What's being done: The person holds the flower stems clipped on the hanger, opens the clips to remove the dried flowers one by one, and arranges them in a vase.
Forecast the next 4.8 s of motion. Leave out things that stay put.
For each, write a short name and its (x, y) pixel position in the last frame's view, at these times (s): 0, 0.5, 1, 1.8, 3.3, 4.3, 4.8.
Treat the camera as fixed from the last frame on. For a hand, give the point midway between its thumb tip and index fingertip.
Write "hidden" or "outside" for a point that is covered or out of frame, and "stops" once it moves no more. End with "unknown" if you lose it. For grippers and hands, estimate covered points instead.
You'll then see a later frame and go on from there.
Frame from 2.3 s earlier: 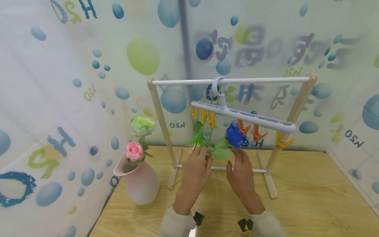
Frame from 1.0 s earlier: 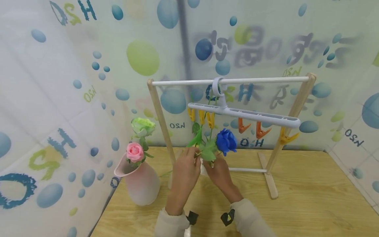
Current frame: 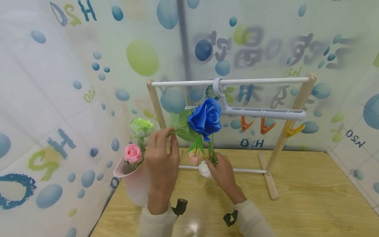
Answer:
blue rose: (203, 120) (172, 108) (161, 125) (152, 139) (149, 143) stops
white rose: (207, 166) (208, 166) (210, 166) (212, 166) (213, 168) (220, 171) (233, 170)
left hand: (170, 132) (152, 129) (142, 143) (136, 160) (204, 123) (206, 127) (205, 126)
right hand: (205, 160) (206, 160) (210, 160) (210, 160) (210, 161) (217, 164) (228, 167)

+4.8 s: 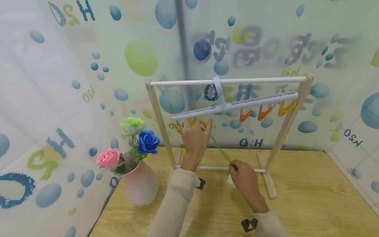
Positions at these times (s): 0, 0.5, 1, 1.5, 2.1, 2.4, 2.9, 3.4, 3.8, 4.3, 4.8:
white rose: (232, 169) (231, 165) (237, 156) (238, 147) (221, 123) (209, 103) (165, 77) (158, 89) (159, 98) (139, 116) (139, 125)
left hand: (204, 125) (204, 134) (223, 168) (217, 171) (191, 152) (174, 136) (149, 124) (147, 127) (145, 133) (137, 147) (136, 157)
right hand: (227, 166) (234, 167) (239, 161) (243, 153) (234, 155) (225, 157) (212, 156) (196, 147) (191, 143) (190, 141) (191, 145)

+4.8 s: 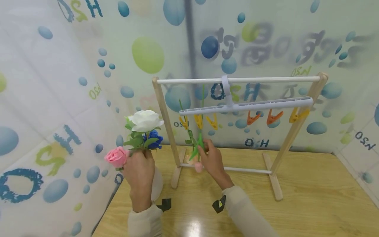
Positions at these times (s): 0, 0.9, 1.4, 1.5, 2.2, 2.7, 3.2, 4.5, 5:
white rose: (145, 123) (146, 130) (137, 136) stops
pink tulip: (198, 149) (205, 151) (206, 152) (206, 151) (204, 154) (211, 155) (224, 155) (246, 153) (247, 144)
gray hanger with colored clips: (244, 107) (244, 107) (244, 107) (244, 107) (245, 107) (243, 106) (240, 108) (236, 109) (236, 109)
left hand: (142, 155) (149, 153) (186, 127) (189, 124) (196, 121) (197, 125) (193, 123) (231, 160) (224, 159)
right hand: (196, 144) (200, 147) (201, 147) (201, 147) (200, 149) (205, 151) (223, 157) (247, 150) (251, 148)

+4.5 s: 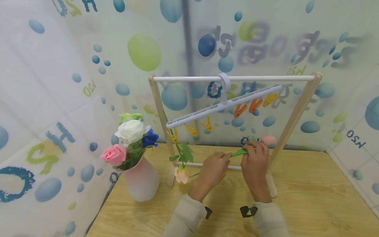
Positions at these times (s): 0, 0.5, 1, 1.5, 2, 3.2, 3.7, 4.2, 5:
pink tulip: (242, 151) (243, 142) (210, 121) (175, 113) (153, 108) (140, 120) (139, 127) (136, 131) (137, 131)
left hand: (227, 159) (220, 157) (189, 143) (157, 133) (140, 130) (131, 145) (133, 149) (131, 148) (130, 153)
right hand: (244, 149) (247, 146) (214, 150) (203, 152) (201, 152) (202, 154) (204, 152) (204, 147) (194, 139)

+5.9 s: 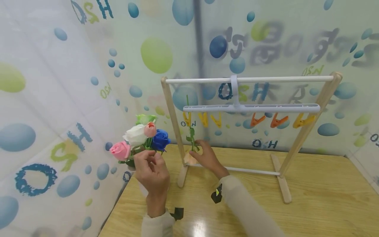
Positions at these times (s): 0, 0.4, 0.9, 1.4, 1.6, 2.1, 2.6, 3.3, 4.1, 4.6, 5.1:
peach rose: (191, 153) (190, 159) (194, 165) (201, 166) (201, 167) (219, 173) (233, 167) (250, 171) (240, 155) (235, 149) hidden
gray hanger with colored clips: (248, 109) (248, 109) (248, 109) (243, 105) (242, 105) (242, 104) (235, 109) stops
left hand: (151, 154) (167, 148) (178, 136) (185, 132) (185, 134) (186, 130) (189, 145) (226, 170) (217, 169) (210, 161) (193, 152)
right hand: (189, 147) (185, 150) (184, 157) (186, 158) (188, 160) (210, 167) (226, 163) (232, 167) (237, 157) (260, 154) (286, 152)

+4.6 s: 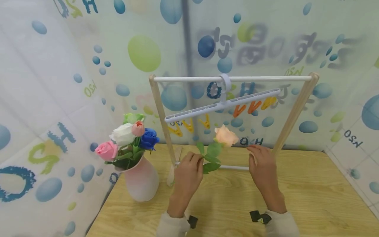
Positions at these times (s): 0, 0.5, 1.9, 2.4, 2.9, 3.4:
peach rose: (223, 140) (203, 127) (138, 112) (113, 132) (122, 147) (116, 142)
left hand: (199, 159) (182, 150) (133, 138) (123, 157) (126, 164) (125, 165)
right hand: (247, 151) (270, 148) (280, 141) stops

